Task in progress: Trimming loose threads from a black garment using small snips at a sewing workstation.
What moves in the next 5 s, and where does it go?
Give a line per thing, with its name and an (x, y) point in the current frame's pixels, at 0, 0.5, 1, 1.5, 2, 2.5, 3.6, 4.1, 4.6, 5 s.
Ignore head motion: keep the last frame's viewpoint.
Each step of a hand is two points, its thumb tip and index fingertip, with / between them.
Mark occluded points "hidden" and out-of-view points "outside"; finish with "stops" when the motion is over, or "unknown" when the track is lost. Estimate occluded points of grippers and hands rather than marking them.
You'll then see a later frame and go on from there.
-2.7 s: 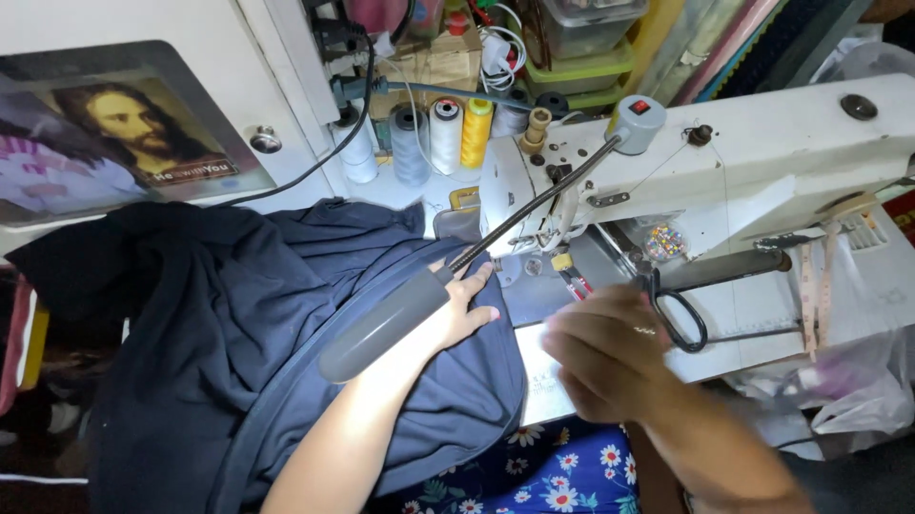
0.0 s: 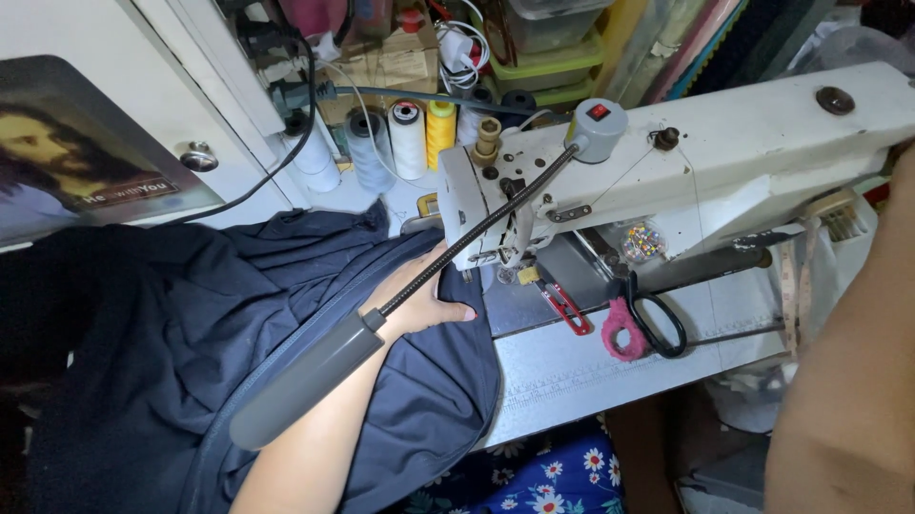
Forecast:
black garment: (257, 350) (259, 347) (254, 356) (251, 364) (247, 373) (242, 409) (207, 417) (207, 421) (229, 432) (228, 408)
left hand: (480, 318)/(456, 235) (474, 313)/(468, 231) (474, 314)/(467, 232) (475, 317)/(466, 235) (474, 321)/(463, 238) (473, 325)/(463, 263) (371, 329)/(383, 318) (384, 329)/(401, 327) (493, 462)/(492, 460) (473, 368)/(478, 341)

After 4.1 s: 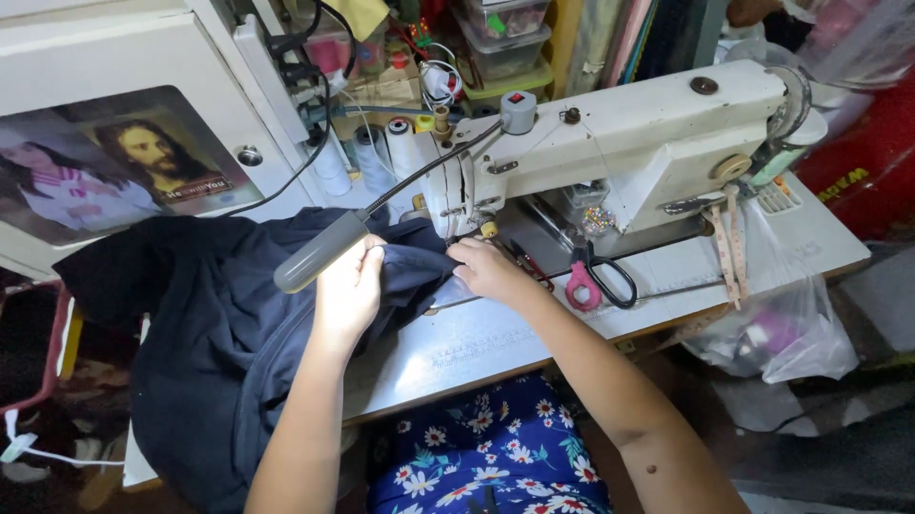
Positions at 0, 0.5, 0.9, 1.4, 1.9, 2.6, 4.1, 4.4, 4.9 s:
black garment: (254, 326) (270, 335) (267, 334) (271, 319) (278, 312) stops
left hand: (375, 246)/(388, 247) (455, 341)/(454, 340) (453, 307)/(455, 286) (449, 312)/(454, 282) (449, 311)/(451, 270) stops
right hand: (453, 272)/(449, 262) (461, 277)/(452, 271) (478, 311)/(464, 290) (481, 318)/(461, 303) (657, 229)/(671, 206) stops

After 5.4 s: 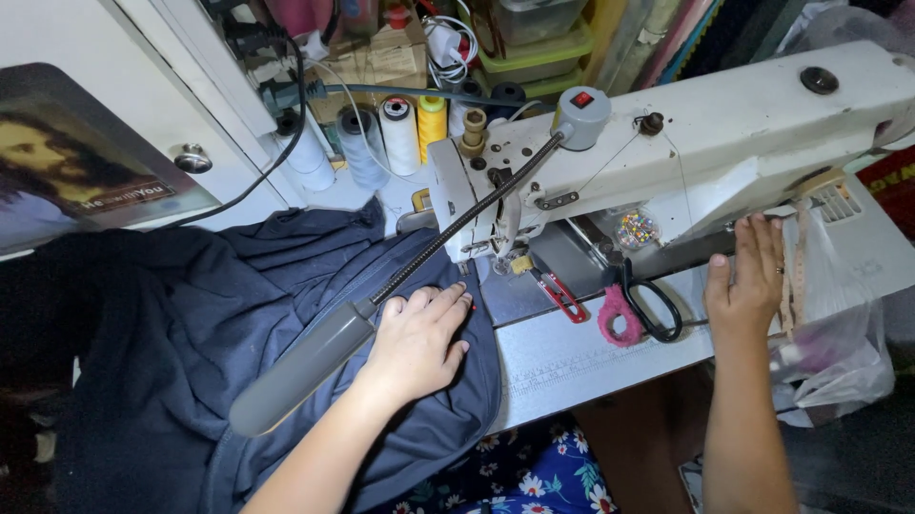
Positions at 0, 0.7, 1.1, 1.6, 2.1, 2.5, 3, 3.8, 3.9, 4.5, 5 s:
black garment: (254, 353) (253, 356) (254, 354) (256, 353) (247, 366) (234, 363) (227, 349) (240, 342) (238, 344) (229, 349) (229, 351)
grey gooseneck lamp: (303, 368) (303, 368) (303, 368) (303, 368) (303, 368) (303, 368) (311, 371) (331, 354) (332, 347) stops
left hand: (463, 345)/(467, 298) (461, 340)/(465, 297) (462, 342)/(465, 302) (465, 343)/(465, 303) (466, 342)/(464, 300) (463, 338)/(462, 296) (466, 347)/(466, 308) (434, 393)/(435, 353) (456, 359)/(457, 319) (455, 332)/(455, 291) (462, 335)/(449, 326)
right hand: (724, 257)/(742, 222) (729, 258)/(737, 228) (734, 253)/(721, 241) (735, 255)/(740, 228) (745, 259)/(752, 233) (466, 471)/(440, 418) (257, 427)/(264, 369) (276, 375)/(281, 355) (282, 361)/(277, 349) (346, 378)/(328, 370) (476, 313)/(457, 285)

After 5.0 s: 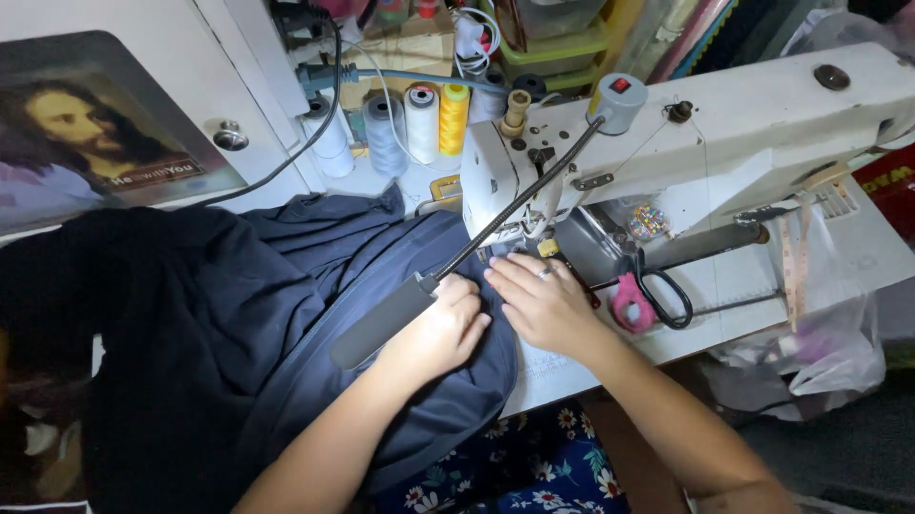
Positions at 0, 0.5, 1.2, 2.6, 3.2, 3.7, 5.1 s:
left hand: (491, 324)/(478, 316) (506, 375)/(491, 372) (506, 380)/(501, 374) (503, 345)/(507, 339) (483, 328)/(487, 294) stops
right hand: (504, 303)/(486, 276) (511, 304)/(491, 286) (511, 296)/(497, 294) (521, 317)/(497, 294) (514, 318)/(493, 293) (511, 316)/(493, 295) (510, 311)/(493, 289)

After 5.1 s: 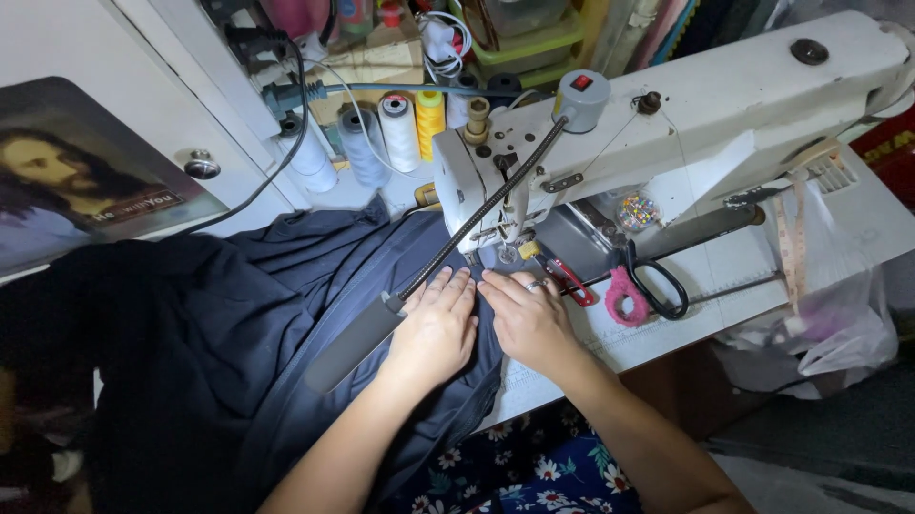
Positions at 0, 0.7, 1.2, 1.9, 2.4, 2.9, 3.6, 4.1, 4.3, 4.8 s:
right hand: (500, 308)/(481, 287) (492, 287)/(494, 288) (655, 217)/(655, 214) (510, 321)/(482, 303) (513, 315)/(489, 312) (509, 318)/(486, 313) (511, 318)/(486, 313) (512, 315)/(487, 311) (510, 314)/(486, 307) (505, 311)/(484, 304)

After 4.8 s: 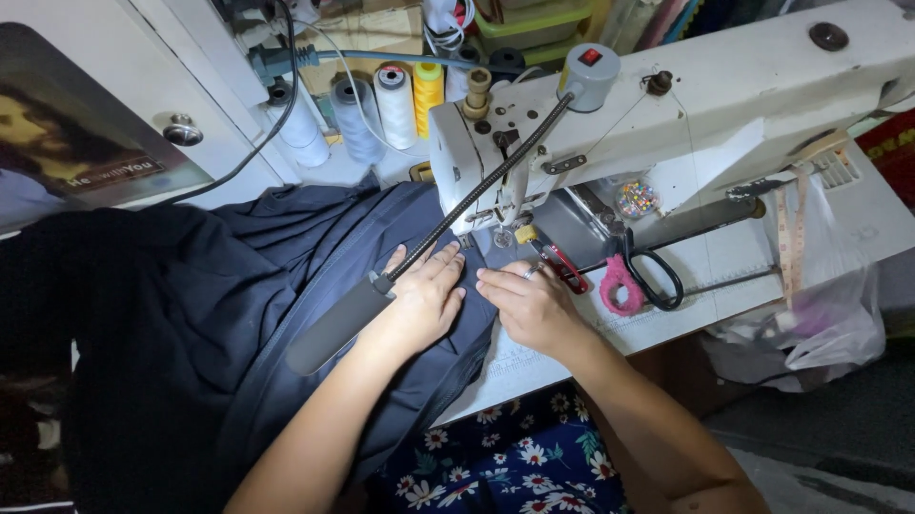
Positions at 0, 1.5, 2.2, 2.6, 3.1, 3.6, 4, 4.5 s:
left hand: (462, 293)/(461, 263) (455, 283)/(462, 268) (452, 282)/(460, 265) (451, 276)/(458, 260) (448, 274)/(456, 259) stops
right hand: (501, 296)/(480, 288) (495, 291)/(477, 285) (492, 288)/(476, 283) (489, 284)/(473, 279) stops

